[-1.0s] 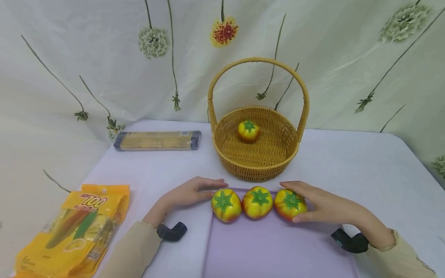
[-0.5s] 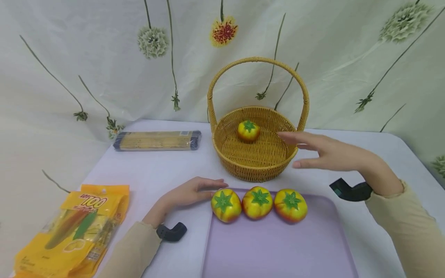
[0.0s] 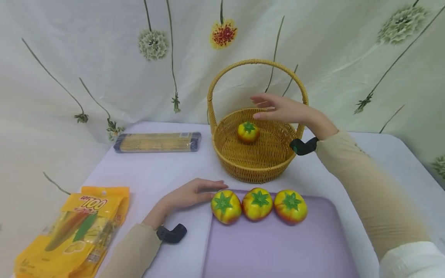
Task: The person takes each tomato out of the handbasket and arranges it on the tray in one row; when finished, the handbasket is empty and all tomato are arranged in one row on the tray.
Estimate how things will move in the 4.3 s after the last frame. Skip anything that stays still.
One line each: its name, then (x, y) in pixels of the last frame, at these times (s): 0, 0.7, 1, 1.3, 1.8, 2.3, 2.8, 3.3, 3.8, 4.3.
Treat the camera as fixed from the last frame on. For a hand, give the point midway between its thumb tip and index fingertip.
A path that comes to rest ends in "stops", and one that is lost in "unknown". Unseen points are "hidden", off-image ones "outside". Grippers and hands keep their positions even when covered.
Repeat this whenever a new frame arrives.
yellow-red tomato with green top: (248, 132) (248, 132) (248, 132) (248, 132) (248, 132) (247, 132) (245, 134) (244, 125) (257, 128) (289, 149)
right hand: (244, 108) (242, 110) (242, 116) (241, 119) (241, 126) (238, 130) (237, 132) (236, 124) (250, 127) (280, 148)

